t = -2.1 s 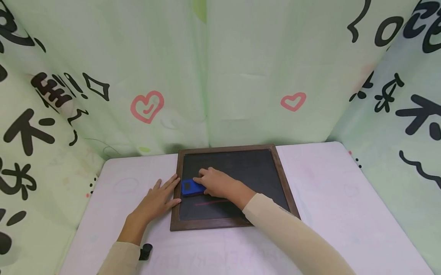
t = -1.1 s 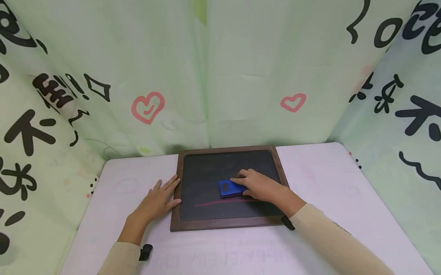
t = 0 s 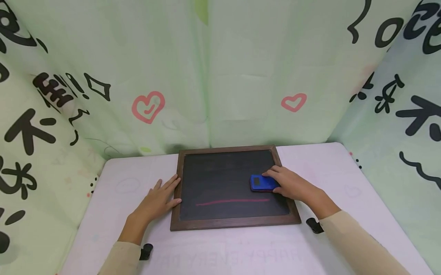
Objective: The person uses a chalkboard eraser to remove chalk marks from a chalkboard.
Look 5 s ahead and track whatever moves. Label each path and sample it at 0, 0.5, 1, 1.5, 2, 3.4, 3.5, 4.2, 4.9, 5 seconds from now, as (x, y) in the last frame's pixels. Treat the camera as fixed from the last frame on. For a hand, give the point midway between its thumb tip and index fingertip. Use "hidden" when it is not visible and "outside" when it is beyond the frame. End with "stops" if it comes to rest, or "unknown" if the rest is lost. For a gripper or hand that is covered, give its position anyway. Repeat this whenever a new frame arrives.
blue chalkboard eraser: (265, 183) (266, 194) (267, 205) (265, 204) (250, 202) (192, 204) (193, 203) (225, 202) (268, 199) (268, 199)
right hand: (272, 182) (274, 195) (277, 206) (274, 205) (259, 202) (203, 202) (203, 202) (234, 200) (276, 198) (277, 197)

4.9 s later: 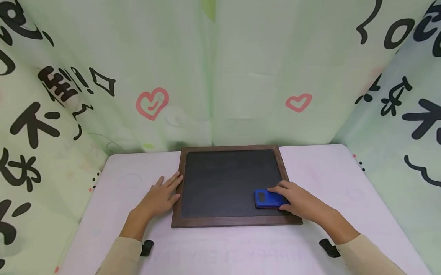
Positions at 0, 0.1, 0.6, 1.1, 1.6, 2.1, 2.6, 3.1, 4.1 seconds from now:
blue chalkboard eraser: (269, 199) (269, 199) (266, 199) (243, 198) (216, 197) (197, 190) (195, 193) (195, 208) (233, 200)
right hand: (277, 198) (278, 197) (275, 198) (252, 197) (225, 195) (207, 188) (204, 191) (206, 206) (243, 197)

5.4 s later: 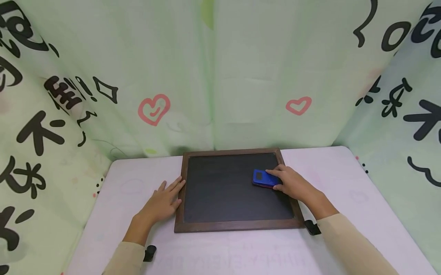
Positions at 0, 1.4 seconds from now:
blue chalkboard eraser: (267, 179) (313, 164)
right hand: (274, 178) (319, 166)

